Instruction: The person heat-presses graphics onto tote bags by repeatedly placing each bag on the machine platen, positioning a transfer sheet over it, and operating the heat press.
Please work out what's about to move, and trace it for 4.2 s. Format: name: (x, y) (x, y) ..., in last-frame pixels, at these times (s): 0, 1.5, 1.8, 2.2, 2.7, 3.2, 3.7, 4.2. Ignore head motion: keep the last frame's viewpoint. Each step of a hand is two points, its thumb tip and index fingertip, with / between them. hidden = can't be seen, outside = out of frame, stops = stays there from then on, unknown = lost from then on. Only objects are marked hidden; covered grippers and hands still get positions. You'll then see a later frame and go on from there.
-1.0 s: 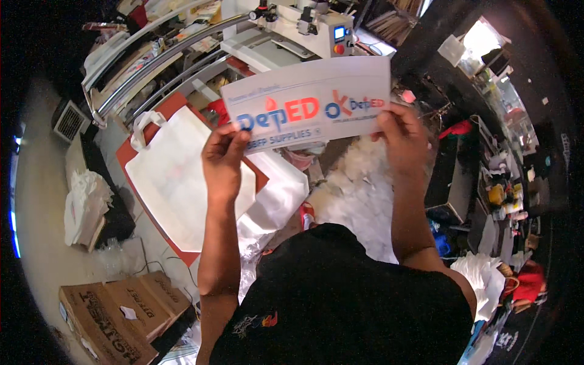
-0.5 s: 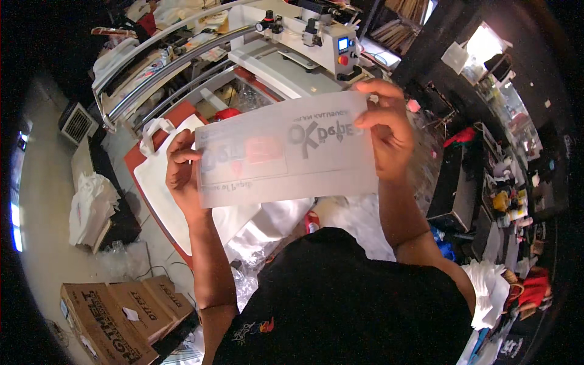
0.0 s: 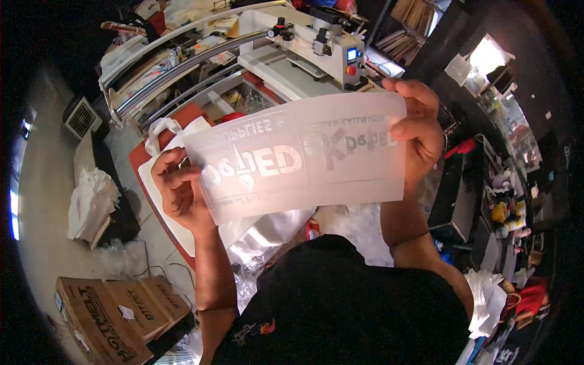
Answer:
DepED printed transfer sheet: (299, 157) (199, 191) (197, 180) stops
white heat press head with control panel: (306, 59) (306, 59) (306, 59) (306, 59) (306, 59) (306, 59) (322, 83) (292, 90)
left hand: (200, 169)/(198, 173) (175, 210)/(174, 208) (181, 204)/(175, 200) (184, 209)/(175, 202) (182, 211)/(174, 204) (171, 215)/(165, 209) (169, 284)/(166, 283) (236, 305)/(234, 303)
right hand: (381, 120)/(390, 132) (224, 171)/(224, 168) (221, 169)/(220, 162) (224, 172)/(222, 163) (225, 172)/(221, 165) (239, 157)/(239, 148) (347, 90)/(355, 82) (322, 112)/(325, 102)

